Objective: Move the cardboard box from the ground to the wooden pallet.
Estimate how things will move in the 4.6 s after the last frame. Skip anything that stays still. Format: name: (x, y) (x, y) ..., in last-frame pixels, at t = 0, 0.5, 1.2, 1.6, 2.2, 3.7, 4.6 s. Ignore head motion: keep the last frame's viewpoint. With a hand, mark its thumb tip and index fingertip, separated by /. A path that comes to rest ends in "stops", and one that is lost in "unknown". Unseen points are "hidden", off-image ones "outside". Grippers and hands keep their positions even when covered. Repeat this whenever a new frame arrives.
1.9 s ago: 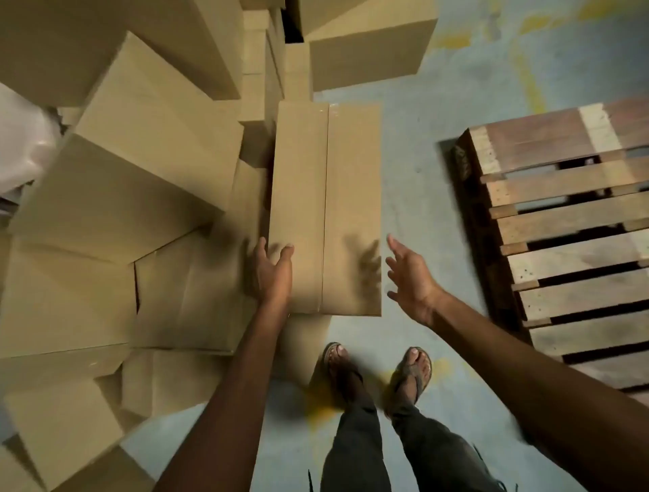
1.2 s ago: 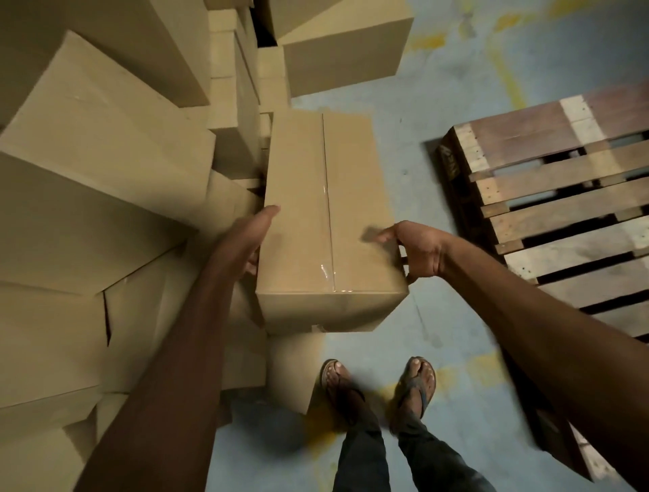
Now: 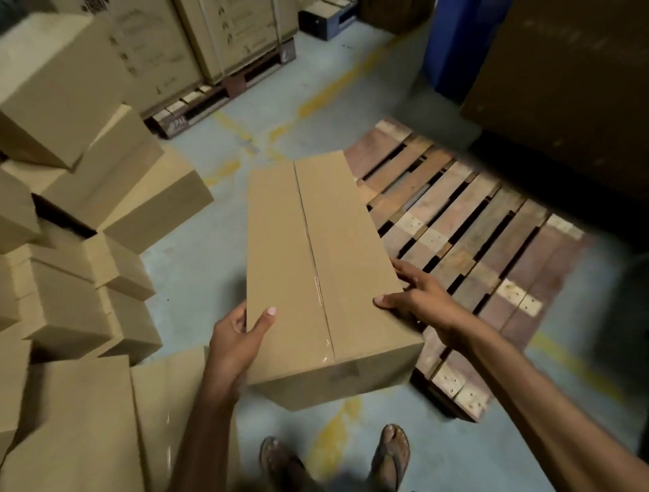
taped brown cardboard box: (322, 279) (403, 250) (502, 219) (516, 187) (479, 164) (410, 135) (411, 133)
left hand: (278, 309)/(271, 297) (372, 248)/(348, 249) (509, 219)/(468, 218) (557, 174)/(507, 180) (492, 141)/(459, 149) (440, 132)/(423, 134) (449, 128)/(428, 129)
right hand: (385, 297)/(385, 258) (469, 239)/(461, 211) (592, 194)/(574, 167) (608, 160)/(588, 140) (540, 127)/(528, 114) (463, 120)/(455, 108) (469, 115)/(461, 103)

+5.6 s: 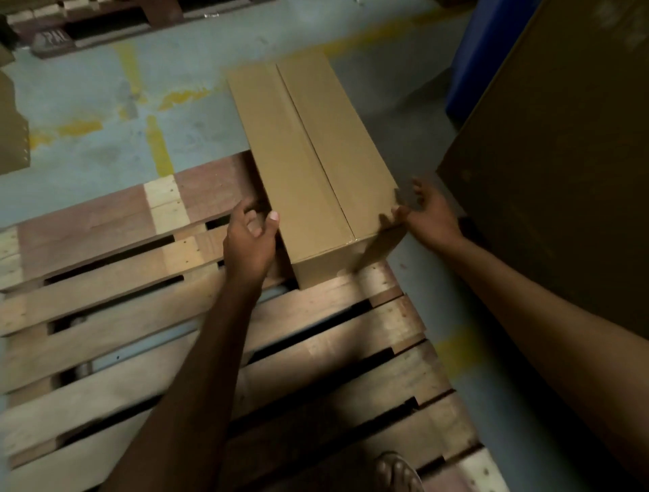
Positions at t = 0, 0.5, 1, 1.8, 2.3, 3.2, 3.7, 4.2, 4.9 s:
left hand: (274, 217)/(249, 203) outside unknown
right hand: (394, 213)/(411, 181) (237, 416)/(214, 316) unknown

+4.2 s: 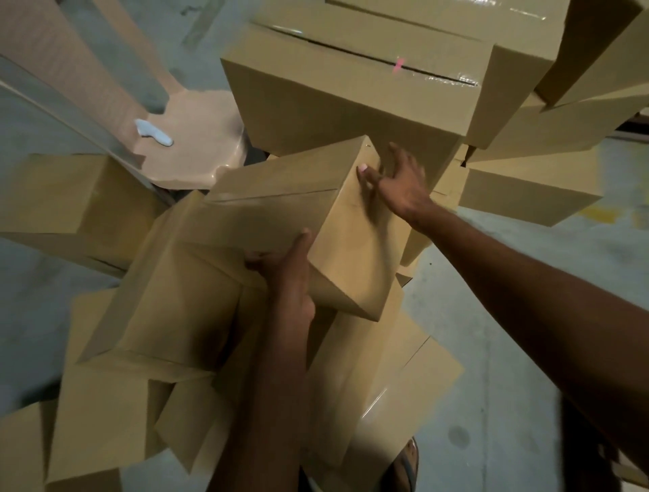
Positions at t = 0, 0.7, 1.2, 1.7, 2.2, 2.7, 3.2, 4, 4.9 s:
taped brown cardboard box: (302, 225) (340, 318) outside outside hidden hidden outside outside outside
left hand: (308, 236)/(261, 251) (300, 437)/(238, 363) unknown
right hand: (360, 162)/(387, 143) (437, 300)/(441, 270) unknown

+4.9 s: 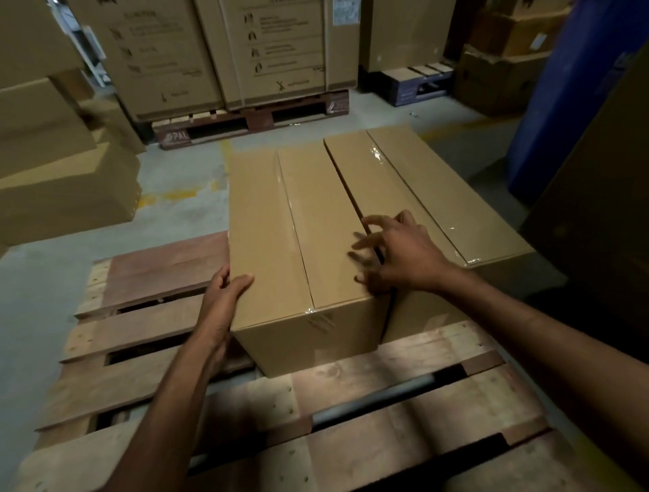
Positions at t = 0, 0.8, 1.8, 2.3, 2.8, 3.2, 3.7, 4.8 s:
taped brown cardboard box: (302, 254) (307, 251) (307, 248) (308, 248) (304, 233) stops
left hand: (254, 277)/(244, 263) (270, 269)/(256, 252) (268, 278)/(257, 254) (268, 276)/(255, 257) (228, 256)/(197, 237) unknown
right hand: (356, 272)/(354, 240) (399, 248)/(384, 228) (399, 245)/(384, 228) (400, 247)/(385, 228) (390, 255)/(371, 221) unknown

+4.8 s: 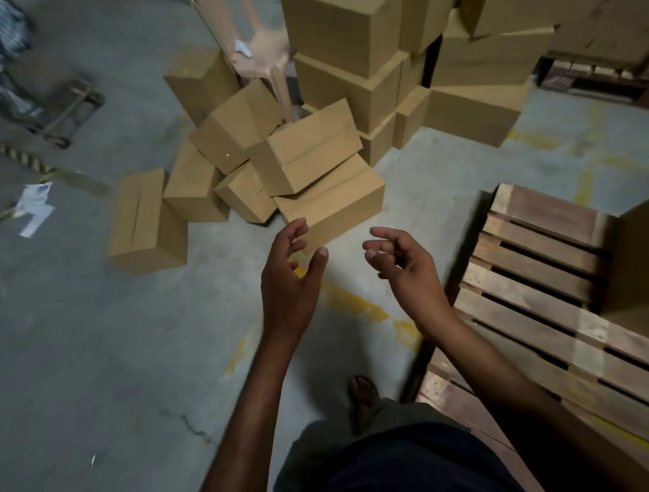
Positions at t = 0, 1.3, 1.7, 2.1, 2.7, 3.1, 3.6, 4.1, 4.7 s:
taped brown cardboard box: (306, 147) (306, 147) (312, 149) (309, 151) (312, 140) (361, 166) (419, 268) (533, 351) (584, 323)
left hand: (324, 248)/(306, 221) (280, 112)/(279, 108) (288, 137)/(288, 124) (285, 131)/(286, 118) (290, 63)/(289, 57) (304, 107)/(302, 104) (364, 210)/(354, 200) (546, 306)/(522, 292) (629, 290)/(605, 265)
right hand: (372, 254)/(371, 233) (297, 144)/(300, 152) (300, 161)/(300, 169) (303, 157)/(301, 169) (319, 114)/(325, 127) (331, 155)/(357, 162) (419, 272)/(453, 267) outside outside

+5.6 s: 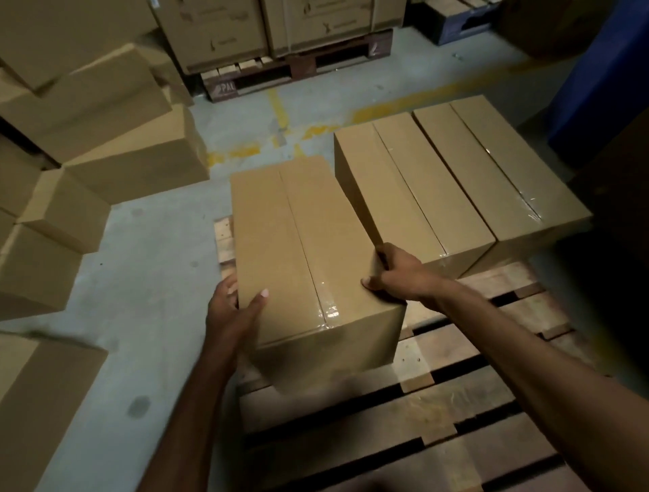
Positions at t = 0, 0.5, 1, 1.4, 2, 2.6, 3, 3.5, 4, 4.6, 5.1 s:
taped brown cardboard box: (312, 272) (322, 262) (324, 236) (327, 241) (328, 233) (328, 234) (330, 237) (333, 235) (326, 219) stops
left hand: (268, 292)/(243, 277) (282, 264)/(263, 247) (290, 255)/(276, 239) (297, 262)/(280, 247) (294, 254)/(284, 241) (297, 258)/(278, 242) (298, 262)/(281, 245) (303, 261)/(286, 245) (290, 294)/(282, 280) outside unknown
right hand: (361, 279)/(370, 254) (364, 247)/(373, 226) (359, 250)/(369, 229) (369, 246)/(373, 229) (391, 284)/(383, 230) (390, 281)/(384, 229) (392, 285)/(384, 230) (384, 282)/(387, 229) (371, 305)/(370, 265) outside unknown

